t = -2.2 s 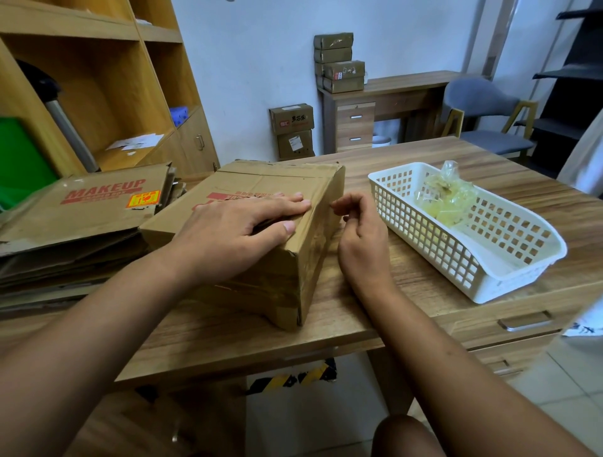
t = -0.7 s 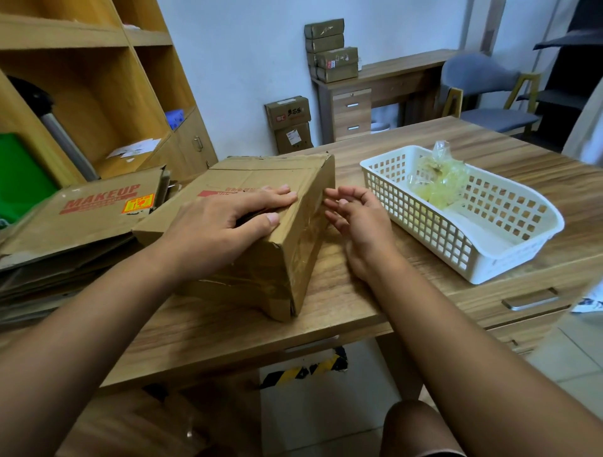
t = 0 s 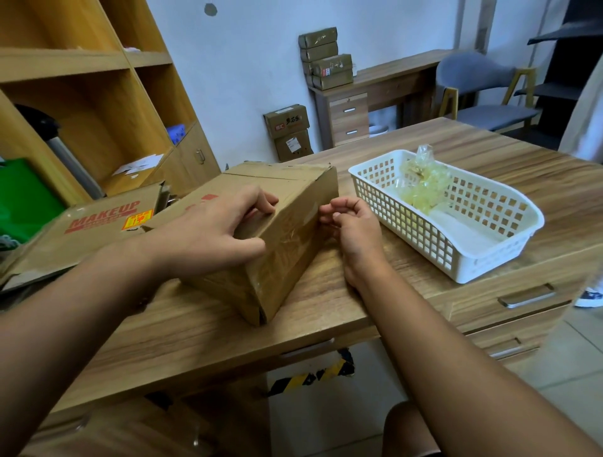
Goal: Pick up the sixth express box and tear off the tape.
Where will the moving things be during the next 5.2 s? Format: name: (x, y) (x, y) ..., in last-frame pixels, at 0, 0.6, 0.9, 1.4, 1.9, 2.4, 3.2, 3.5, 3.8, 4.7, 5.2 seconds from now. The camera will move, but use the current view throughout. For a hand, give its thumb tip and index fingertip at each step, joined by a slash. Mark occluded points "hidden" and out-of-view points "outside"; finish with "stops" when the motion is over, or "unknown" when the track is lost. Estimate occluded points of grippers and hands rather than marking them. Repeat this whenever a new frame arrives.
left hand: (271, 243)/(279, 213) (269, 237)/(287, 190) (265, 234)/(281, 184) (253, 232)/(280, 191) (252, 229)/(280, 192) (253, 226)/(281, 192) stops
right hand: (336, 222)/(332, 204) (342, 245)/(326, 227) (329, 246)/(306, 229) (321, 247)/(294, 232) (322, 240)/(302, 221) (322, 239)/(302, 220) (315, 249)/(291, 223) (317, 253)/(292, 237) (314, 250)/(290, 226) (318, 242)/(298, 224) (313, 238)/(300, 226)

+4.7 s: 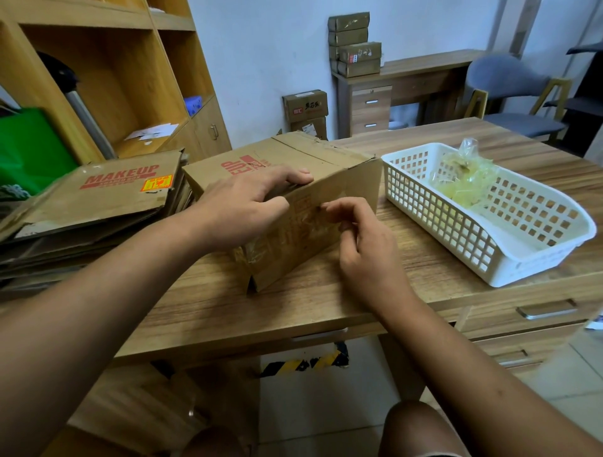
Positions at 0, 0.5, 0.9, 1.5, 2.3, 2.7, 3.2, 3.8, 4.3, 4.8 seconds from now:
brown cardboard MAKEUP box: (285, 195) (284, 195) (284, 195) (284, 195) (282, 195) (282, 195) (281, 195) (281, 196) (274, 195) (258, 196)
strip of clear packing tape: hidden hidden hidden hidden (311, 227) (306, 225) (284, 241) (292, 250) (279, 274) (321, 243)
left hand: (285, 198)/(315, 172) (285, 197)/(315, 171) (288, 197)/(315, 172) (289, 197)/(314, 173) (288, 192)/(315, 171) (287, 194)/(314, 173) (288, 189)/(313, 170) (289, 189)/(315, 170) (289, 186)/(311, 167) (302, 185)/(306, 174)
right hand: (348, 226)/(329, 205) (344, 222)/(332, 207) (337, 222)/(330, 214) (324, 210)/(325, 207) (314, 234)/(319, 237) (298, 224)/(319, 220) (277, 264)/(285, 275) (301, 262)/(314, 279) (295, 290)/(308, 313) (357, 237)/(356, 255)

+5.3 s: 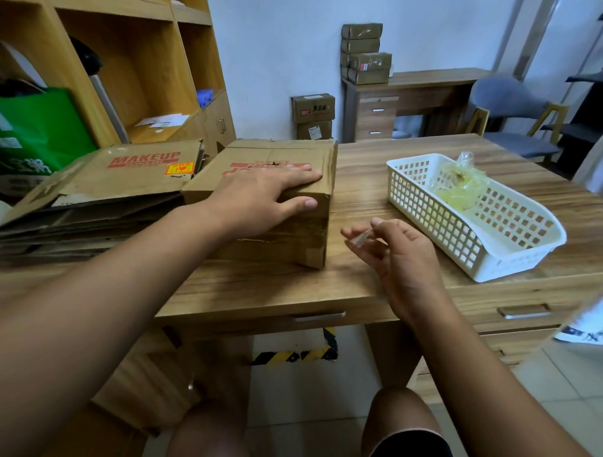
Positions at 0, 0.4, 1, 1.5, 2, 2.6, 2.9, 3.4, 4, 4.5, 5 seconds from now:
strip of clear packing tape: (347, 240) (326, 245) (290, 255) (322, 242) (329, 232) (337, 227) (321, 239) (332, 238) (315, 242) (306, 235) (305, 240)
left hand: (317, 197)/(324, 164) (325, 193)/(329, 162) (331, 192)/(331, 159) (315, 202)/(329, 165) (332, 244)/(345, 207) (325, 229)/(327, 226) (328, 226)/(331, 222) (327, 192)/(333, 230) (299, 239)/(315, 232) (293, 246)/(318, 221) (293, 241)/(320, 223)
right hand: (372, 222)/(365, 228) (336, 248)/(335, 264) (273, 278)/(274, 294) (332, 264)/(342, 257) (344, 245)/(341, 238) (358, 236)/(365, 228) (340, 261)/(386, 202) (323, 245)/(324, 242) (321, 243)/(329, 234) (323, 243)/(323, 207) (333, 235)/(331, 223)

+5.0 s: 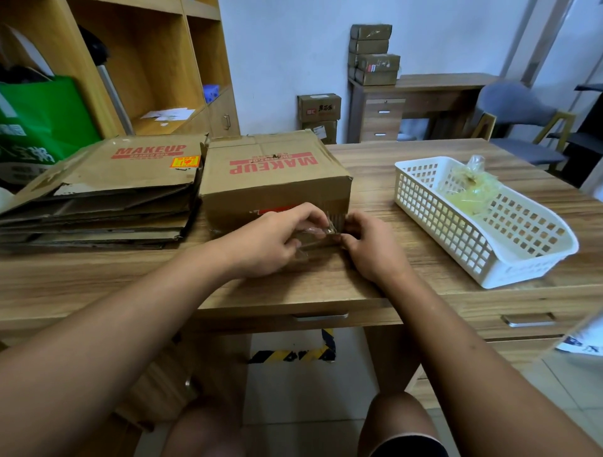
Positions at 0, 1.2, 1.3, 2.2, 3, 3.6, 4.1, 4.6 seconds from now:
brown cardboard MAKEUP box: (273, 187) (268, 195) (268, 195) (266, 194) (261, 192) stops
strip of clear packing tape: (311, 239) (300, 248) (300, 248) (292, 245) (291, 248) (289, 247) (274, 248) (282, 250)
left hand: (298, 240)/(326, 223) (294, 244)/(323, 230) (294, 244)/(323, 230) (288, 246)/(317, 231) (290, 248)/(318, 232) (290, 246)/(318, 229) (264, 247)/(296, 230) (278, 247)/(305, 230)
right hand: (339, 235)/(336, 222) (339, 239)/(326, 212) (339, 238)/(327, 212) (331, 241)/(325, 210) (322, 230)/(320, 206) (335, 224)/(326, 224) (337, 225)/(328, 226) (322, 232)/(316, 221)

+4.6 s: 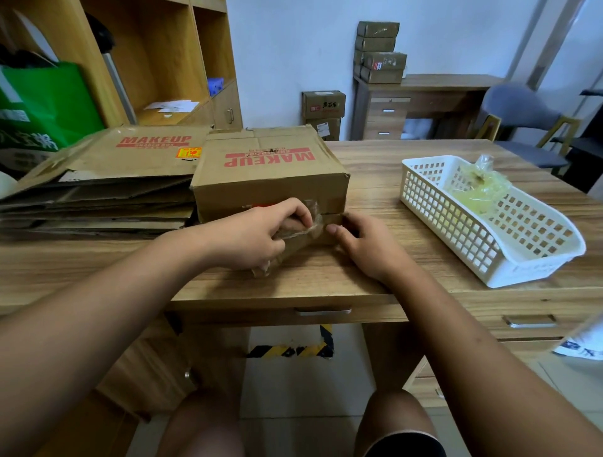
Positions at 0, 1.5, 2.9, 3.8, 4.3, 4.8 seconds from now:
brown cardboard MAKEUP box: (270, 182) (266, 181) (266, 181) (263, 177) (263, 175) (257, 175)
strip of clear packing tape: (289, 243) (276, 236) (258, 223) (256, 222) (254, 225) (256, 228)
left hand: (284, 239)/(313, 224) (264, 234)/(297, 220) (240, 221)/(275, 211) (242, 224)/(274, 210) stops
right hand: (328, 227)/(322, 216) (308, 236)/(315, 216) (314, 221)/(320, 225) (292, 228)/(311, 221) (294, 226)/(312, 222) (303, 221)/(320, 131)

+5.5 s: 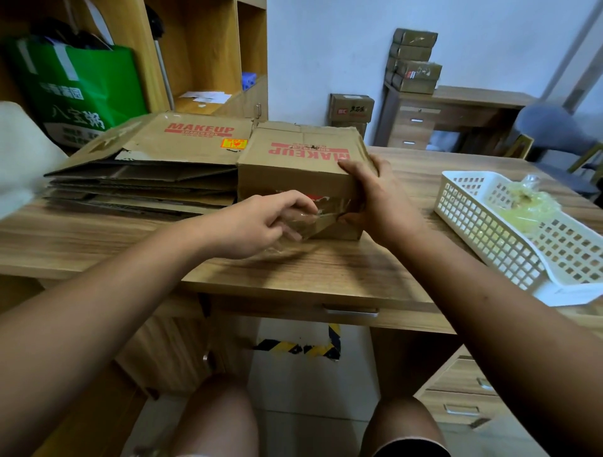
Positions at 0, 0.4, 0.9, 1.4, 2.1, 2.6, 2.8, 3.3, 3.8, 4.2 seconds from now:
brown cardboard MAKEUP box: (305, 175) (305, 176) (306, 176) (305, 176) (303, 177) (304, 178) (304, 178) (305, 177) (329, 180) (343, 180)
strip of clear packing tape: (301, 224) (299, 224) (290, 226) (272, 228) (253, 228) (245, 228) (239, 229) (224, 223) (296, 277) (296, 277)
left hand: (284, 223)/(317, 210) (277, 221)/(314, 207) (262, 223)/(299, 208) (237, 230)/(275, 212) (203, 241)/(242, 219) (183, 246)/(222, 222) (173, 249)/(212, 225) (167, 219)/(197, 207) (215, 179)/(238, 171) (308, 191)/(328, 162)
right hand: (346, 221)/(341, 159) (346, 221)/(341, 162) (345, 222)/(341, 162) (347, 220)/(342, 162) (347, 222)/(341, 163) (348, 222)/(341, 164) (348, 221)/(341, 163) (350, 220)/(343, 162) (394, 220)/(386, 157) (414, 213)/(423, 173)

